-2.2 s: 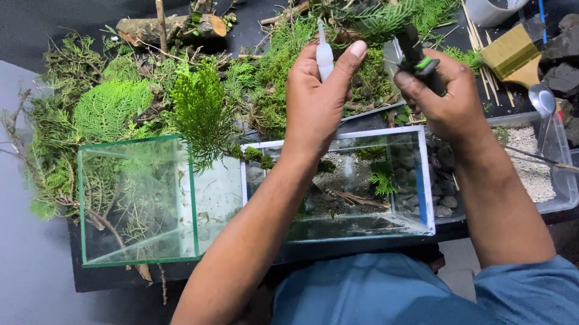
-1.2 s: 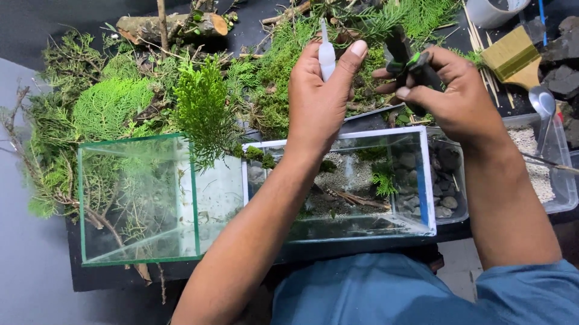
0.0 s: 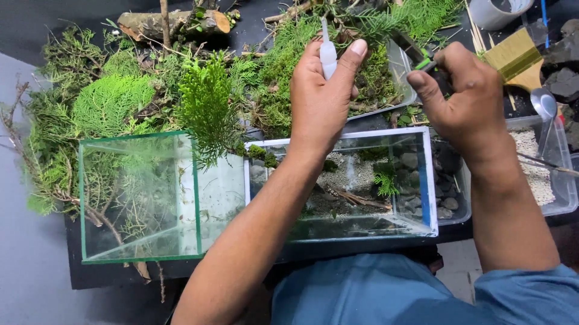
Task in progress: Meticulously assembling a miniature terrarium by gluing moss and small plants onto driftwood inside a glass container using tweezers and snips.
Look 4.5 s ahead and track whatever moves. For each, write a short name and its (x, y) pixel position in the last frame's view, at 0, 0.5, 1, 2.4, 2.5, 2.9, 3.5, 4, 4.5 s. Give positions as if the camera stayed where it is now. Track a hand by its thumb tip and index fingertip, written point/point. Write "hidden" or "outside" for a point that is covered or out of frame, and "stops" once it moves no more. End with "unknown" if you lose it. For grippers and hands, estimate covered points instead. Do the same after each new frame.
small white glue bottle: (327, 55) (331, 55) (331, 55) (381, 87) (392, 99) (374, 82) (359, 63) (351, 59) (347, 56)
black and green snips: (424, 65) (425, 68) (474, 40) (454, 96) stops
dark green conifer sprig: (373, 21) (376, 21) (376, 20) (377, 40) (403, 58) (418, 67) (406, 58) (396, 47) (390, 50)
left hand: (358, 45)/(353, 54) (359, 47)/(354, 56) (359, 46)/(353, 53) (390, 96)/(393, 82) (393, 109)/(400, 90) (388, 96)/(392, 78) (389, 68)/(388, 60) (375, 61)/(376, 46) (378, 58)/(374, 43)
right hand: (413, 76)/(441, 81) (444, 61)/(435, 83) (489, 34)/(479, 53) (474, 65)/(490, 23) (454, 75)/(480, 10) (443, 67)/(450, 53) (453, 69)/(466, 16) (507, 57)/(507, 41) (487, 84)/(496, 72)

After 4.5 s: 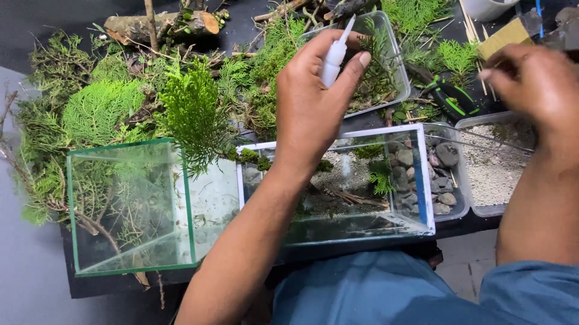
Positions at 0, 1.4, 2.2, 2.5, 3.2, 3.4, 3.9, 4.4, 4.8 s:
small white glue bottle: (335, 57) (297, 50) (279, 55) (285, 56) (292, 58) (298, 55) (336, 62) (336, 62) (328, 59)
black and green snips: (442, 88) (446, 72) (416, 62) (397, 61) (411, 55) (410, 58) (392, 89) (402, 77) (461, 44)
dark green conifer sprig: (377, 49) (353, 23) (333, 17) (336, 17) (343, 17) (340, 13) (345, 17) (362, 50) (363, 43)
left hand: (366, 58)/(361, 42) (327, 36)/(324, 32) (308, 32)/(300, 25) (314, 35)/(307, 30) (323, 39)/(316, 36) (329, 39)/(312, 17) (360, 52)/(353, 33) (362, 55)/(362, 50) (354, 53)/(353, 32)
right hand: (480, 77)/(489, 65) (448, 85)/(456, 82) (421, 94)/(406, 69) (413, 90)/(397, 68) (420, 78)/(411, 77) (428, 76)/(421, 73) (428, 91)/(432, 91) (449, 74)/(429, 74) (460, 53)/(473, 50)

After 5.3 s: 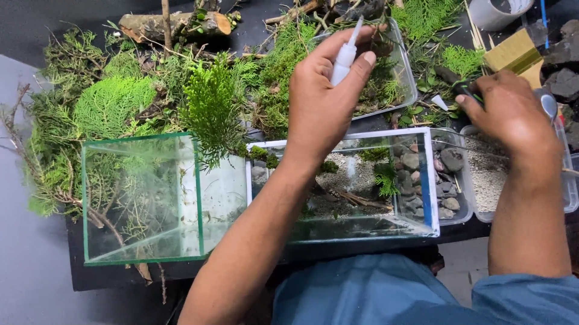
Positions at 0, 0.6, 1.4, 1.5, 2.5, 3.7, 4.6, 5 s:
small white glue bottle: (345, 60) (392, 82) (342, 52) (351, 55) (374, 76) (372, 73) (364, 80) (376, 77)
black and green snips: (464, 88) hidden hidden hidden hidden hidden (451, 85) (451, 85)
dark green conifer sprig: (385, 43) (430, 61) (409, 29) (420, 29) (453, 28) (474, 39) (538, 21) (501, 27)
left hand: (370, 60)/(372, 32) (406, 87)/(414, 42) (381, 46)/(374, 14) (386, 52)/(368, 5) (407, 86)/(398, 54) (415, 74)/(405, 58) (395, 82)/(385, 93) (418, 80)/(409, 53)
right hand: (458, 100)/(476, 94) (451, 67)/(460, 57) (415, 96)/(408, 82) (418, 96)/(438, 57) (424, 53)/(443, 29) (432, 54)/(449, 35) (485, 18)/outside (453, 37)/(486, 11)

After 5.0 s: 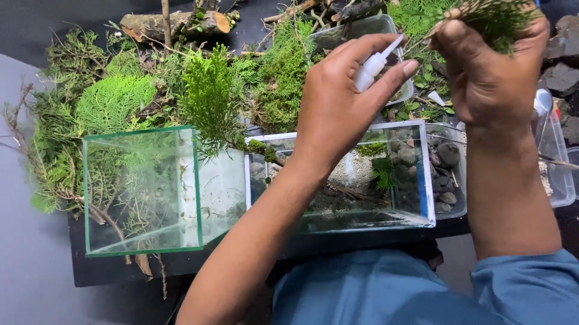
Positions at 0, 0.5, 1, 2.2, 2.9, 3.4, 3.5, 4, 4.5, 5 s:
small white glue bottle: (371, 68) (357, 66) (351, 61) (310, 48) (302, 50) (313, 49) (315, 51) (329, 58) (331, 59) (339, 61)
black and green snips: (441, 70) (441, 70) hidden (474, 74) (476, 47) (491, 61) (497, 48) (498, 19) (498, 13) (444, 18)
dark green conifer sprig: (493, 18) (493, 15) (424, 25) (342, 13) (327, 14) (343, 15) (345, 14) (362, 27) (366, 30) (373, 38)
left hand: (411, 68)/(403, 43) (390, 71)/(381, 50) (395, 54)/(381, 26) (343, 37)/(338, 33) (335, 36)/(326, 48) (346, 40)/(338, 42) (349, 41)/(341, 43) (362, 54)/(355, 58) (365, 55)/(354, 65) (371, 62)/(366, 61)
right hand: (447, 29)/(478, 2) (452, 19)/(474, 6) (395, 71)/(416, 36) (480, 98)/(488, 84) (458, 70)/(464, 57) (491, 73)/(491, 70) (493, 62)/(499, 48) (519, 13)/outside (496, 27)/(490, 23) (394, 59)/(433, 38)

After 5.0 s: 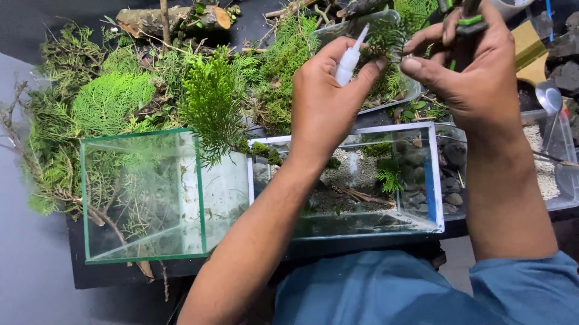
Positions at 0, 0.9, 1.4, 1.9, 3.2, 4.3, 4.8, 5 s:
small white glue bottle: (348, 61) (327, 53) (327, 55) (330, 54) (328, 57) (331, 59) (336, 60) (331, 59)
black and green snips: (463, 18) (484, 50) (459, 79) (539, 44) (415, 68) (428, 64) (430, 66) (451, 51)
dark green conifer sprig: (385, 38) (361, 18) (359, 21) (361, 21) (354, 27) (352, 34) (357, 43) (352, 37)
left hand: (383, 63)/(377, 61) (364, 44)/(359, 42) (365, 45)/(359, 48) (367, 47)/(354, 59) (369, 46)/(361, 50) (372, 48)/(368, 39) (376, 51)/(376, 43) (373, 49)/(371, 43)
right hand: (405, 59)/(448, 37) (460, 66)/(471, 49) (456, 98)/(469, 76) (557, 46)/(524, 19) (399, 89)/(403, 96) (400, 74)/(430, 100) (404, 80)/(411, 97) (430, 66)/(436, 77)

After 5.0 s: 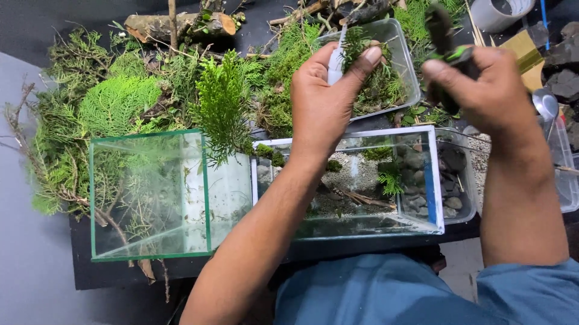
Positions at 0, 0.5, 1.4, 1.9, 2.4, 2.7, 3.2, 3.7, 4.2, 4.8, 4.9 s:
small white glue bottle: (336, 63) (337, 63) (384, 89) (384, 94) (363, 131) (289, 198) (262, 213) (274, 194) (272, 196) (285, 194) (293, 190)
black and green snips: (451, 58) (476, 86) hidden hidden hidden hidden (482, 121) stops
dark green conifer sprig: (356, 43) (354, 42) (419, 78) (439, 87) (468, 82) (446, 108) (398, 122) stops
left hand: (376, 55)/(374, 49) (378, 53)/(375, 46) (414, 103)/(406, 89) (413, 109)/(402, 92) (405, 148)/(390, 136) (284, 218)/(323, 172) (270, 228)/(283, 188) (268, 213)/(290, 172) (270, 209)/(270, 191) (281, 204)/(273, 195) (286, 198)/(275, 200)
right hand: (430, 72)/(436, 83) (466, 102)/(485, 102) (423, 105)/(444, 82) (410, 110)/(433, 84) (439, 98)/(453, 81) (413, 120)/(426, 102) (370, 130)/(377, 119) (377, 126)/(387, 117) (377, 125)/(387, 118) stops

